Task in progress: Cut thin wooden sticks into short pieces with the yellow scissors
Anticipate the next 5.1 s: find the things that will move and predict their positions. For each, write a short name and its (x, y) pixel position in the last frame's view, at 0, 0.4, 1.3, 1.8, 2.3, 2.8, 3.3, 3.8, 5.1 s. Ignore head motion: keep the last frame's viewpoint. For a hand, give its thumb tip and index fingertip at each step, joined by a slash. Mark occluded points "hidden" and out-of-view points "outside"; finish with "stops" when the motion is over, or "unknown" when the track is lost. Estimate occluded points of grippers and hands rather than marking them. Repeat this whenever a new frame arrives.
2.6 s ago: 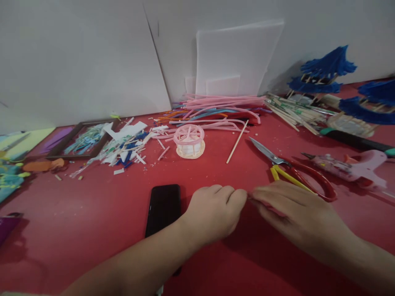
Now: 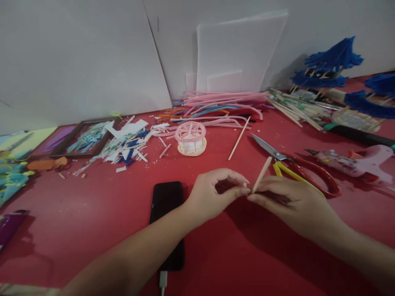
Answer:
long thin wooden stick: (261, 176) (271, 166) (275, 161) (275, 159) (271, 160) (249, 185) (225, 169) (240, 176) (241, 183)
short wooden stick piece: (245, 186) (227, 182) (201, 175) stops
short wooden stick piece: hidden (234, 190) hidden hidden (148, 135) (188, 155) (244, 183) hidden hidden
left hand: (251, 191)/(246, 189) (236, 191)/(240, 180) (242, 204)/(238, 195) (232, 190)/(239, 174) (145, 143)/(146, 140) (257, 194)/(254, 192) (225, 169)/(232, 168) (238, 179)/(248, 179) (241, 194)/(230, 188)
right hand: (247, 192)/(248, 199) (255, 184)/(254, 190) (258, 177)/(255, 180) (257, 177)/(255, 181) (256, 178)/(253, 183) (244, 190)/(242, 199) (243, 185)/(241, 189) (240, 186)/(234, 190) (290, 174)/(295, 176)

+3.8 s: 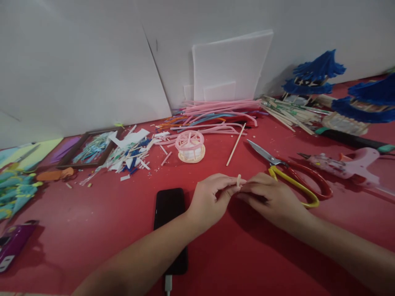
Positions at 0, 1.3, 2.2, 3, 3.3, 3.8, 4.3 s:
scissors with yellow and red handles: (273, 161) (275, 162) (290, 196) (274, 195) (273, 195) (271, 195) (268, 195)
long thin wooden stick: (239, 181) (240, 188) (235, 179) (244, 185) stops
left hand: (236, 184)/(246, 184) (240, 198)/(230, 193) (236, 198)/(226, 189) (235, 200)/(230, 190) (236, 200)/(234, 188) (234, 203)/(237, 183) (233, 203)/(238, 180)
right hand: (239, 190)/(234, 195) (287, 178)/(292, 179) (296, 205)/(310, 193) (282, 201)/(298, 194) (282, 200)/(292, 192) (279, 201)/(285, 192) (275, 200)/(287, 193)

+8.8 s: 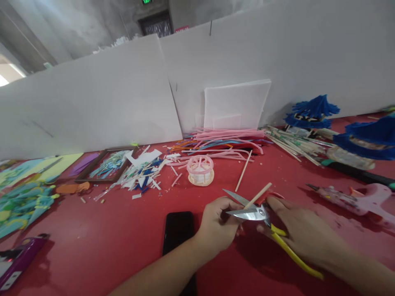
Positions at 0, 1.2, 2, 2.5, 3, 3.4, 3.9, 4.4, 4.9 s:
scissors with yellow and red handles: (262, 214) (256, 210) (256, 215) (257, 216) (259, 218) (260, 211) (261, 214) (268, 215) (269, 218)
long thin wooden stick: (257, 197) (249, 194) (250, 198) (251, 202) (251, 206) (256, 197) (263, 201) (266, 199) (275, 208)
left hand: (249, 214)/(242, 217) (238, 210)/(241, 211) (238, 216)/(242, 217) unknown

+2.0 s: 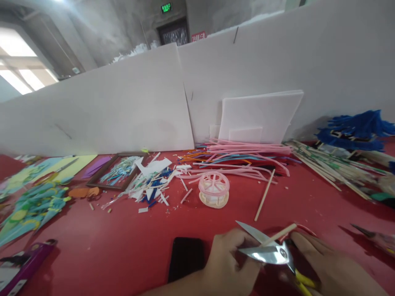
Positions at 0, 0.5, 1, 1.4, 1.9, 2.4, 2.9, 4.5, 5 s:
scissors with yellow and red handles: (282, 253) (284, 255) (286, 257) (289, 252) (293, 260) (300, 259) (305, 270) (288, 255) (331, 239)
long thin wooden stick: (278, 236) (278, 241) (279, 246) (288, 238) (297, 245) (302, 244) (317, 261) (290, 238) (252, 208)

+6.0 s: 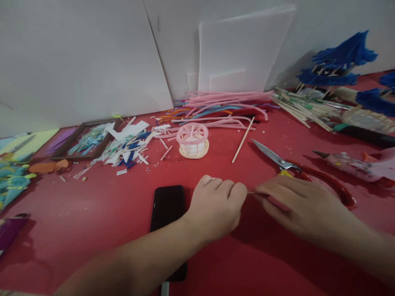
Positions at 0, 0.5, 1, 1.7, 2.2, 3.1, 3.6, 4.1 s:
long thin wooden stick: (256, 193) (252, 193) (251, 195) (252, 194) (249, 195) (249, 181) (263, 183) (263, 185)
left hand: (232, 193)/(235, 199) (234, 199)/(234, 202) (232, 200)/(234, 204) (226, 205)/(234, 201) (224, 207)/(232, 203) (233, 177)/(237, 179) (232, 195)/(233, 197) (200, 186)/(206, 188)
right hand: (264, 193)/(251, 196) (259, 194)/(254, 199) (258, 196)/(257, 204) (257, 196)/(258, 205) (255, 197)/(257, 207) (254, 187)/(237, 176) (257, 180)/(248, 179) (256, 182)/(246, 181)

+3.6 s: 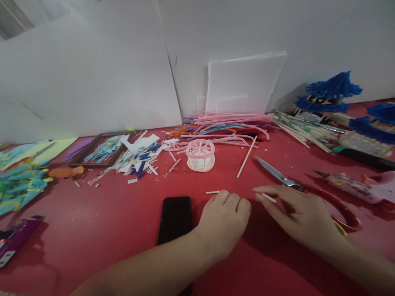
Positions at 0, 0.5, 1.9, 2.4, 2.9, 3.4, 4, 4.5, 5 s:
long thin wooden stick: (268, 197) (268, 199) (253, 197) (253, 202) (250, 204) (248, 200) (247, 202) (247, 201) (248, 205)
left hand: (238, 208)/(240, 211) (207, 197)/(213, 200) (243, 207)/(245, 194) (244, 211)/(245, 195) (234, 210)/(242, 197) (234, 211)/(242, 199) (238, 212)/(241, 198) (236, 210)/(240, 195) (241, 212)/(241, 197)
right hand: (262, 194)/(254, 193) (262, 196)/(252, 195) (252, 199)/(246, 205) (257, 203)/(245, 207) (255, 202)/(241, 205) (254, 204)/(244, 205) (248, 201)/(243, 208) (247, 203)/(244, 209) (246, 205)/(243, 211)

